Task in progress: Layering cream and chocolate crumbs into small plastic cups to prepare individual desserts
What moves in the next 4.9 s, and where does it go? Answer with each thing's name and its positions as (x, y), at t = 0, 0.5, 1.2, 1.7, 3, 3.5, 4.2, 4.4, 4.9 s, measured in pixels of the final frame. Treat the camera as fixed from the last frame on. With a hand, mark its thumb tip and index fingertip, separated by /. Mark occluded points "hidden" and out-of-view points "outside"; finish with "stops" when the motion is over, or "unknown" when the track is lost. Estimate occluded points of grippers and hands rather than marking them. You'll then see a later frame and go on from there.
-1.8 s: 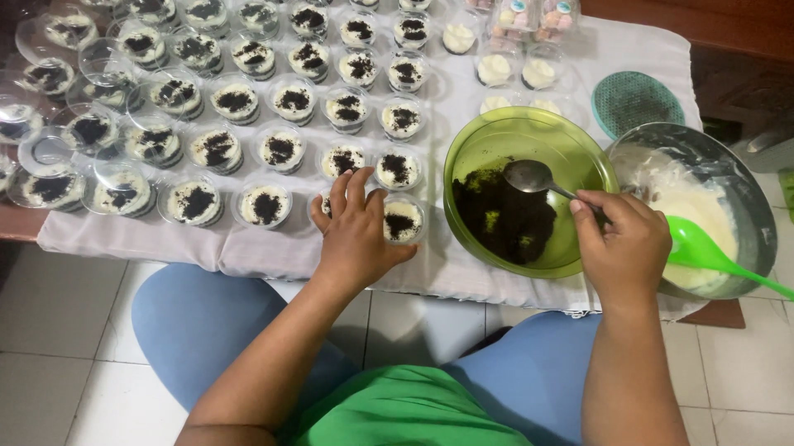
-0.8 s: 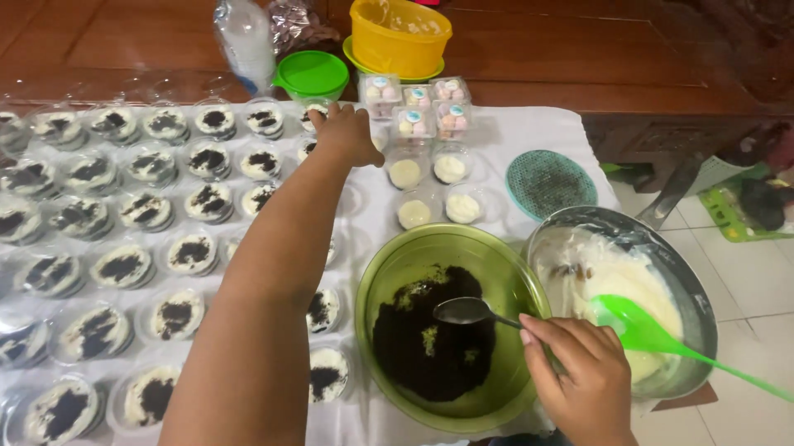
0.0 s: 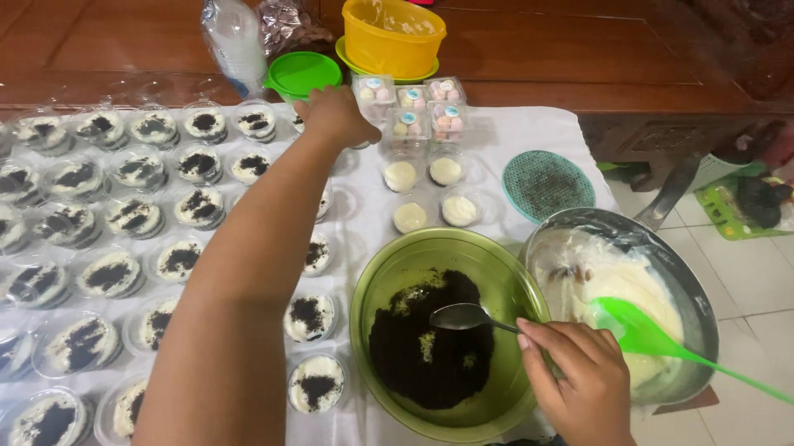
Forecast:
small clear plastic dessert cup: (360, 131) (366, 221) (359, 331) (341, 322) (442, 340) (429, 325) (410, 328) (415, 324) (361, 301)
metal spoon: (493, 322) (483, 317) (437, 361) (465, 335) (477, 365) (464, 361) (446, 371) (447, 369) (508, 323)
left hand: (373, 138)/(348, 108) (387, 259)/(361, 186) (371, 403)/(344, 301) (358, 394)/(314, 293) (458, 427)/(443, 319) (425, 402)/(396, 292) (446, 379)/(369, 339) (429, 389)/(350, 299) (393, 348)/(317, 283)
right hand: (527, 337)/(520, 327) (519, 331)/(510, 326) (455, 360)/(453, 355) (502, 348)/(493, 337) (546, 384)/(524, 358) (532, 380)/(512, 356) (508, 393)/(494, 371) (512, 393)/(497, 371) (560, 341)/(544, 323)

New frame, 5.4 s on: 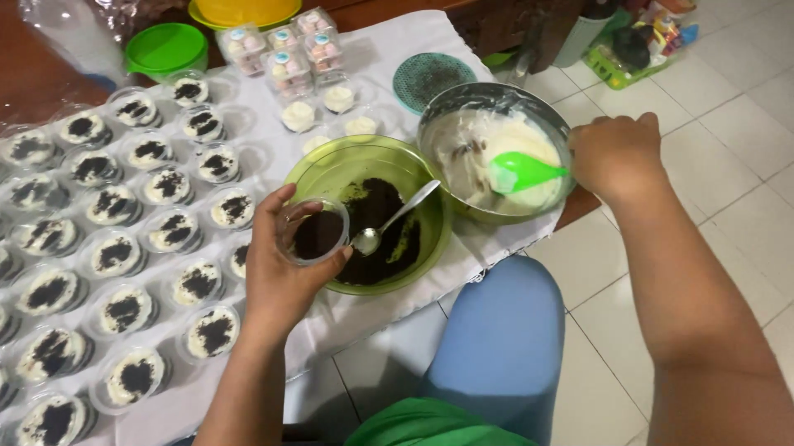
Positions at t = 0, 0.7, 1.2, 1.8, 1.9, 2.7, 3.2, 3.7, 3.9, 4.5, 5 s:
small clear plastic dessert cup: (313, 232) (333, 231) (337, 233) (335, 235) (336, 234) (339, 235) (342, 236) (346, 237) (349, 234) (426, 141) (480, 112)
green plastic serving spoon: (552, 171) (545, 107) (547, 136) (511, 136) (499, 171) (501, 134) (492, 173) (490, 168) (483, 163) (539, 124) (567, 82)
left hand: (347, 250)/(292, 189) (362, 255)/(321, 196) (366, 257)/(324, 198) (371, 263)/(319, 200) (372, 261)/(320, 200) (374, 263)/(323, 201) (376, 263)/(326, 199) (379, 267)/(327, 201) (382, 264)/(332, 197) (452, 176)/(414, 113) (499, 144)/(473, 92)
right hand: (591, 154)/(579, 159) (587, 114)/(575, 119) (601, 133)/(588, 143) (538, 134)/(540, 141) (527, 161)/(526, 167) (529, 132)/(522, 132) (511, 163)/(503, 166) (510, 162)/(503, 166) (501, 156)/(494, 157) (566, 130)/(557, 129) (611, 87)/(596, 86)

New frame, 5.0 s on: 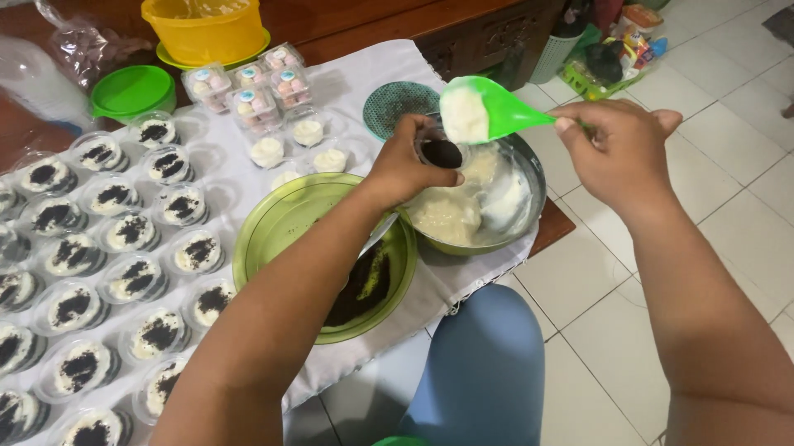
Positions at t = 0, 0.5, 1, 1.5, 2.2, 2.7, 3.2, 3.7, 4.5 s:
small clear plastic dessert cup: (440, 147) (433, 150) (428, 157) (427, 158) (425, 155) (418, 162) (413, 193) (410, 184) (404, 181)
green plastic serving spoon: (524, 116) (502, 125) (489, 128) (487, 135) (479, 143) (545, 110) (503, 183) (515, 132) (456, 172)
left hand: (460, 180)/(434, 127) (453, 181)/(425, 129) (449, 172)/(419, 136) (447, 183)/(418, 137) (445, 179)/(416, 150) (439, 187)/(409, 130) (432, 231)/(404, 161) (430, 217)/(399, 157) (431, 210)/(399, 162)
right hand: (564, 121)/(551, 120) (536, 129)/(528, 128) (531, 135)/(522, 132) (536, 146)/(527, 142) (519, 154)/(514, 151) (579, 136)/(578, 124) (535, 185)/(526, 188) (559, 152)/(552, 137) (506, 179)/(508, 176)

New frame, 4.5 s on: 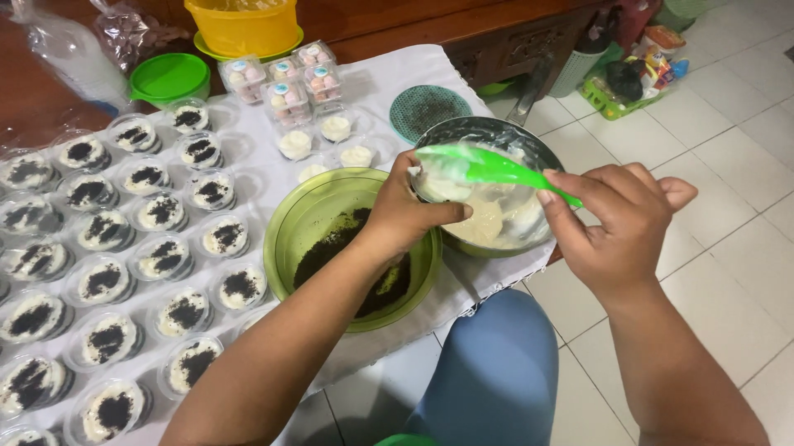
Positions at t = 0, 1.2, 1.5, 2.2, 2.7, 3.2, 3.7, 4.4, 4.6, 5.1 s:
small clear plastic dessert cup: (440, 181) (465, 183) (470, 183) (494, 191) (491, 197) (499, 193) (498, 199) (485, 206) (477, 204) (423, 188)
green plastic serving spoon: (511, 171) (527, 206) (535, 207) stops
left hand: (468, 210)/(435, 163) (483, 214)/(456, 153) (488, 213)/(461, 152) (514, 238)/(481, 140) (517, 234)/(479, 110) (499, 224)/(427, 93) (507, 240)/(437, 101) (503, 242)/(445, 108) (500, 236)/(441, 102) (436, 225)/(361, 116)
right hand: (545, 184)/(548, 182) (531, 184)/(523, 167) (494, 230)/(518, 135) (459, 217)/(557, 149) (480, 223)/(546, 153) (465, 227)/(577, 147) (468, 258)/(594, 152) (462, 120)/(455, 154) (457, 127)/(462, 175) (533, 183)/(484, 183)

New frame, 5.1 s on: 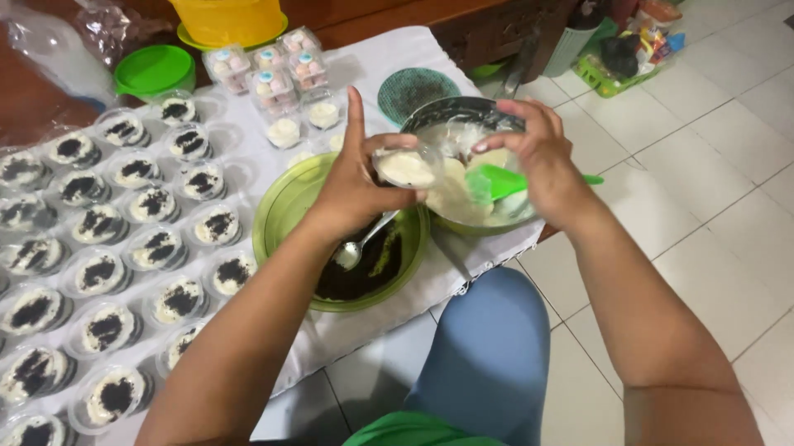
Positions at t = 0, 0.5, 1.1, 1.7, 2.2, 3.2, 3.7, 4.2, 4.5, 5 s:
small clear plastic dessert cup: (406, 167) (389, 187) (401, 202) (395, 191) (406, 213) (404, 205) (345, 205) (344, 213) (347, 218) (302, 243)
metal spoon: (371, 234) (371, 234) (371, 234) (371, 234) (371, 234) (371, 234) (371, 234) (371, 234) (371, 234) (330, 245)
left hand: (420, 204)/(341, 98) (406, 223)/(387, 158) (431, 239)/(398, 165) (416, 229)/(385, 165) (425, 247)/(404, 180) (422, 243)/(400, 178) (377, 236)/(344, 178) (378, 248)/(344, 187) (378, 256)/(343, 188) (332, 268)/(268, 198)
right hand: (511, 156)/(467, 161) (462, 273)/(477, 215) (399, 270)/(396, 181) (372, 288)/(361, 188) (454, 177)/(377, 185) (475, 144)/(383, 213) (445, 242)/(460, 206) (478, 263)/(487, 216) (501, 246)/(493, 217) (399, 235)/(382, 206)

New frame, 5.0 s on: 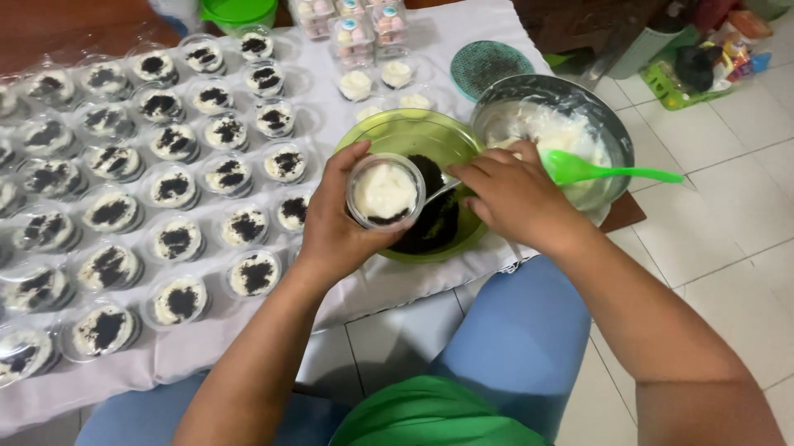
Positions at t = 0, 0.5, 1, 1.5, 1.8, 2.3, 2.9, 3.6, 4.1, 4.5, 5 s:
small clear plastic dessert cup: (386, 192) (339, 186) (311, 188) (324, 186) (352, 182) (355, 173) (323, 179) (359, 189) (360, 186) (338, 171) (284, 69)
metal spoon: (440, 191) (428, 203) (426, 201) (427, 204) (436, 144) (408, 151) (414, 204) (412, 164) (411, 151) (444, 150) (417, 190)
left hand: (408, 221)/(363, 141) (366, 213)/(312, 145) (343, 214)/(279, 153) (356, 213)/(301, 152) (379, 210)/(334, 149) (383, 199)/(339, 143) (354, 200)/(306, 151) (384, 216)/(343, 159) (385, 214)/(346, 158) (368, 191)/(315, 131) (305, 87)/(263, 38)
right hand: (464, 205)/(454, 174) (451, 189)/(435, 177) (450, 199)/(435, 172) (448, 204)/(435, 171) (473, 148)/(469, 88) (450, 153)/(448, 112) (437, 202)/(423, 159) (448, 162)/(448, 110) (455, 152)/(454, 112) (483, 158)/(493, 94) (442, 197)/(430, 159)

